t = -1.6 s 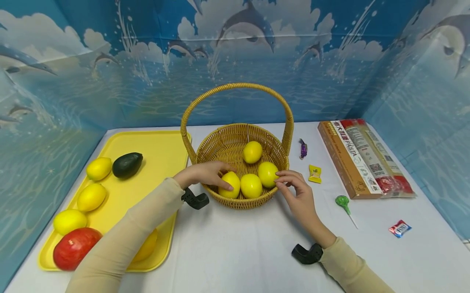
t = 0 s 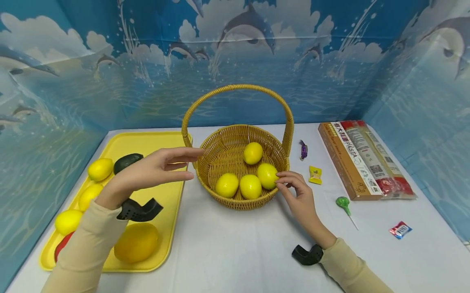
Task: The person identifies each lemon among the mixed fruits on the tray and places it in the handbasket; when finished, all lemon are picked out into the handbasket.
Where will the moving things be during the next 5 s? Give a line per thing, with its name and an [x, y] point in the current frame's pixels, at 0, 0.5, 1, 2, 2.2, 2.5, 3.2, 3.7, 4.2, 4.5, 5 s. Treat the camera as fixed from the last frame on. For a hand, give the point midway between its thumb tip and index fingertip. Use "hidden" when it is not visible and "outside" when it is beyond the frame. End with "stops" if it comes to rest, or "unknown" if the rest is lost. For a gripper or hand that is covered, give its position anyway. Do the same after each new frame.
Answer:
yellow lemon: [70, 222] [70, 222] [70, 222] [70, 222] [70, 222] [72, 222] [72, 222] [65, 214] [88, 187] [115, 177] [180, 175]
left hand: [205, 163] [122, 167] [80, 184] [87, 194] [87, 196] [85, 202] [86, 216] [77, 202] [98, 176] [125, 169] [191, 169]

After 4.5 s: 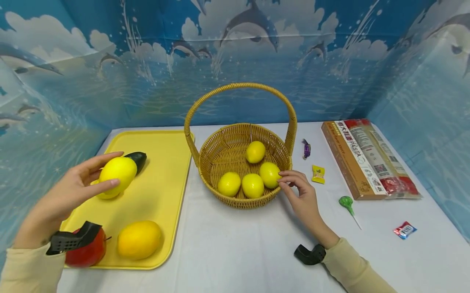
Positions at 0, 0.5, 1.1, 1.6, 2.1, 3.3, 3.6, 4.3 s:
yellow lemon: [117, 175] [181, 173] [220, 156] [225, 159] [224, 163] [225, 165] [222, 161] [221, 162]
left hand: [128, 167] [192, 167] [234, 148] [238, 151] [239, 156] [238, 158] [240, 154] [195, 134]

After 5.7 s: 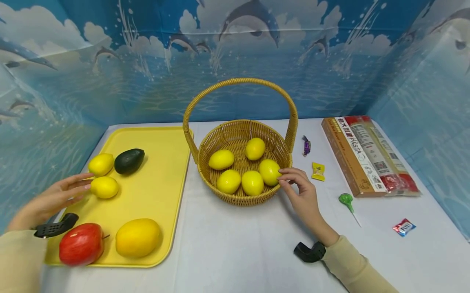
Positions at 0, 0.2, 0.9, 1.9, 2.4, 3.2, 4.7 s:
yellow lemon: [104, 187] [104, 187] [109, 186] [75, 162] [156, 165] [245, 151] [248, 163]
left hand: [100, 181] [104, 184] [111, 185] [83, 161] [165, 157] [253, 147] [253, 160]

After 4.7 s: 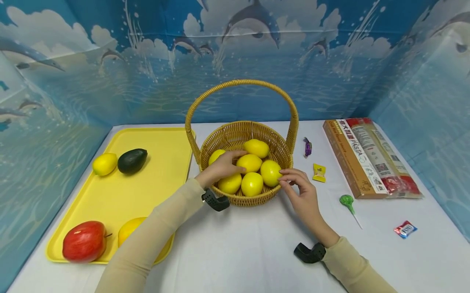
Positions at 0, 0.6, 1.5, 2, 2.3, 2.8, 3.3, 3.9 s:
left hand: [254, 160] [250, 156] [100, 119] [85, 133] [100, 145] [111, 156] [120, 160] [122, 159]

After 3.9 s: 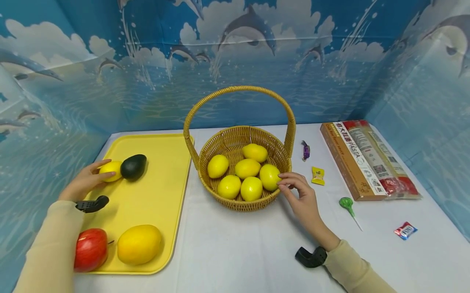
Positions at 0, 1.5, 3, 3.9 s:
yellow lemon: [111, 171] [144, 164] [232, 143] [237, 153]
left hand: [121, 166] [149, 158] [242, 137] [241, 147]

